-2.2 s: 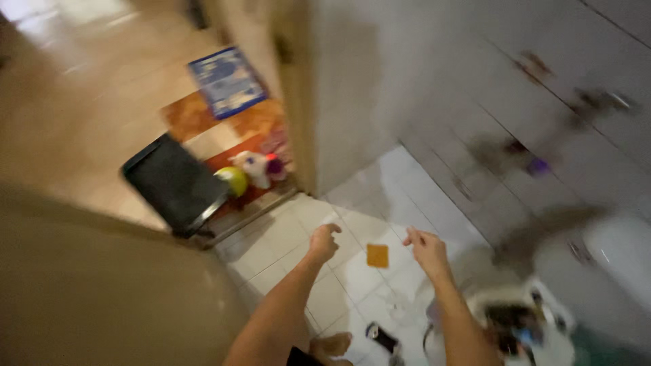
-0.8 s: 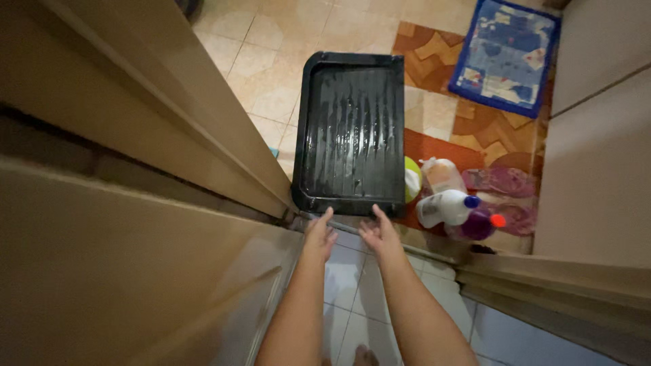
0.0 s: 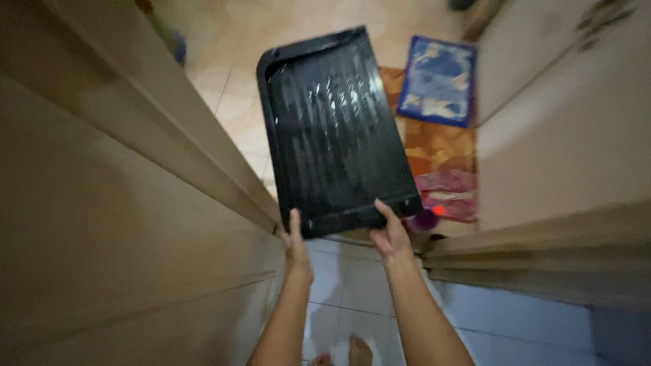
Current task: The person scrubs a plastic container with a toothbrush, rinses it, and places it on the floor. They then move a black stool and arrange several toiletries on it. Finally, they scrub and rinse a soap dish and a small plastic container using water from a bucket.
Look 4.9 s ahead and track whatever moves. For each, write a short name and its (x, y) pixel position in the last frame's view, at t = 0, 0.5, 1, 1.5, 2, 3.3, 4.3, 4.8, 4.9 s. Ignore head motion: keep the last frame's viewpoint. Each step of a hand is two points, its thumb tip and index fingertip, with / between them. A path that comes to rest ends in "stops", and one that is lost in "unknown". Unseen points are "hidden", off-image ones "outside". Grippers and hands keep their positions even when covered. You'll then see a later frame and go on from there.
black plastic stool: (338, 132) (465, 291) outside hidden hidden outside outside outside outside
left hand: (298, 210)/(282, 221) (335, 252)/(314, 239) outside outside outside outside outside outside outside
right hand: (378, 203)/(377, 190) (507, 328)/(493, 301) outside outside outside outside outside outside outside

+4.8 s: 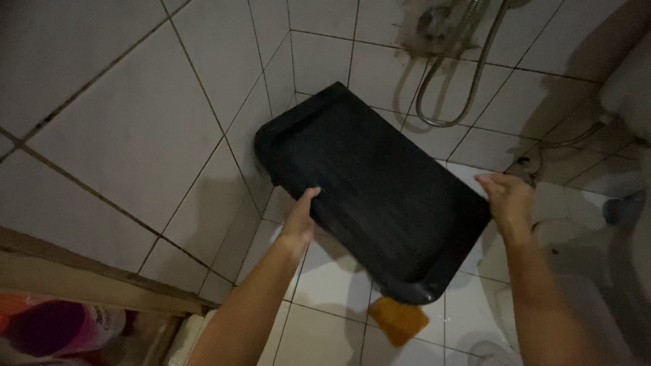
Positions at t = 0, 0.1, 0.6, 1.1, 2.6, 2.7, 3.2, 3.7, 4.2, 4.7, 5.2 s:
black plastic stool: (370, 191) (366, 185) (366, 183) (361, 184) (363, 182) (361, 182) (323, 170) (317, 161) (315, 161) (300, 175) (300, 175)
left hand: (320, 188)/(314, 186) (320, 189)/(321, 191) (329, 201)/(326, 203) (326, 201)/(322, 203) (341, 208)/(302, 191) (339, 222)/(309, 193) (315, 217)/(303, 188) (298, 245)/(312, 215) (296, 242)/(308, 212) (187, 332)/(189, 310) outside
right hand: (480, 181)/(484, 179) (486, 192)/(493, 198) (469, 205)/(466, 213) (457, 207)/(456, 206) (453, 208)/(469, 204) (455, 209)/(464, 211) (371, 221)/(374, 225) (358, 214)/(364, 215) (355, 206)/(356, 190) (203, 279)/(202, 269) outside

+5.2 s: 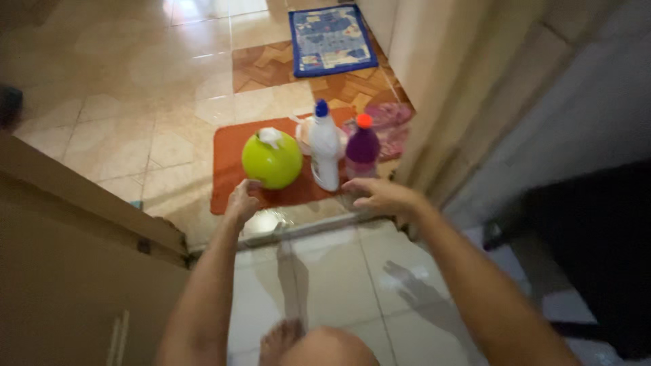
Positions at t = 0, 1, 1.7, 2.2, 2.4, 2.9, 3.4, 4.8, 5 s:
round lime-green tissue holder: (272, 160) (281, 165) (498, 250) outside outside outside outside outside outside
left hand: (254, 201)/(260, 184) (241, 167)/(252, 155) (413, 210)/(433, 218) outside outside outside outside unknown
right hand: (359, 206)/(347, 188) (309, 193)/(306, 163) (577, 314)/(557, 271) outside outside outside outside unknown

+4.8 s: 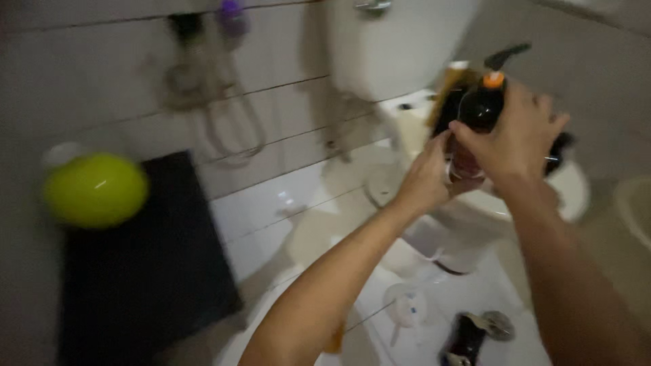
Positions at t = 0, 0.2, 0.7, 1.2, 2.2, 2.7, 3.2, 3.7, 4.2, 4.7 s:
dark pump bottle with orange collar: (476, 127) (359, 127) (84, 222) (52, 228) (57, 218) (59, 213) stops
pair of dark bottles with gold caps: hidden (442, 116) hidden hidden (456, 112) (418, 118) (209, 182) (95, 273) (74, 275) (72, 243)
left hand: (474, 181)/(448, 128) (372, 171)/(351, 143) (124, 241)/(67, 233) (92, 243)/(37, 236) (469, 140)/(421, 94) (443, 132)/(414, 101) (232, 202)/(184, 169) (123, 281)/(54, 262) (96, 292)/(48, 256) (101, 275)/(65, 268)
right hand: (454, 131)/(503, 85) (335, 141)/(369, 92) (175, 243)/(178, 210) (166, 262)/(167, 238) (456, 85)/(490, 51) (405, 93)/(415, 71) (229, 193)/(226, 147) (134, 294)/(132, 251) (116, 311)/(114, 270) (152, 272)/(136, 257)

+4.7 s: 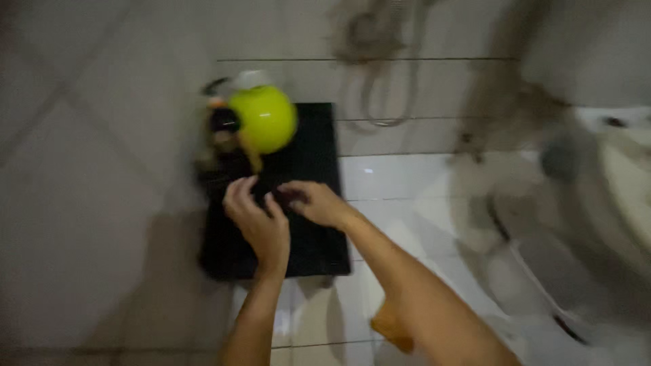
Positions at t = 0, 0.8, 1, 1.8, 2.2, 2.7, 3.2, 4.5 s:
yellow bottle with white cap: hidden outside outside (434, 138) (247, 195) (218, 176) stops
blue and orange tube: outside outside outside (498, 120) (327, 188) (275, 204) (262, 178) (262, 178)
left hand: (268, 193)/(249, 177) outside/(650, 88) outside (434, 163)/(416, 133) (260, 208)/(238, 191) (243, 222)/(215, 207) (359, 205)/(354, 189) outside
right hand: (294, 204)/(283, 185) outside outside (505, 115)/(516, 89) (331, 177)/(328, 167) (276, 195)/(272, 178) (378, 186)/(375, 164) outside

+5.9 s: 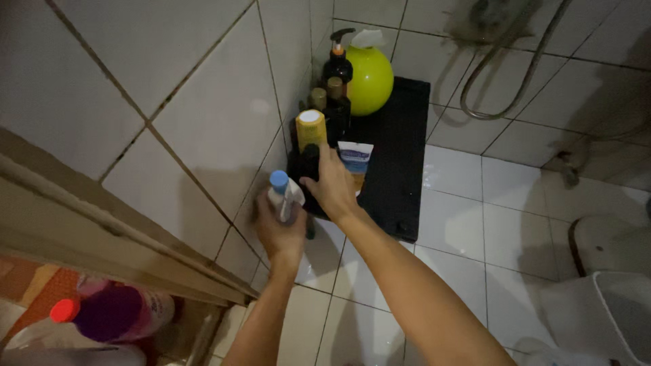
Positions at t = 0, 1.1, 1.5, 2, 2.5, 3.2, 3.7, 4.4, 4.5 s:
small white bottle with blue cap: (284, 195) (355, 167) (378, 174) (382, 184) (351, 178) (371, 170) (378, 176) (353, 175) (350, 175)
small blue tube with yellow cap: (288, 206) (353, 178) (361, 174) (359, 160) (356, 148) hidden hidden hidden (345, 150)
left hand: (298, 206)/(276, 190) (363, 181)/(347, 159) (381, 188)/(365, 165) (360, 167)/(354, 147) (346, 144)/(356, 128) (375, 165)/(370, 146) (336, 166)/(338, 153) (388, 147)/(396, 136) (418, 157)/(426, 149)
right hand: (304, 181)/(321, 144) (384, 169)/(383, 148) (376, 192)/(380, 162) (382, 195)/(386, 175) (383, 180)/(387, 162) (367, 192)/(369, 163) (371, 191)/(378, 167) (390, 193)/(388, 176) (414, 193)/(410, 174)

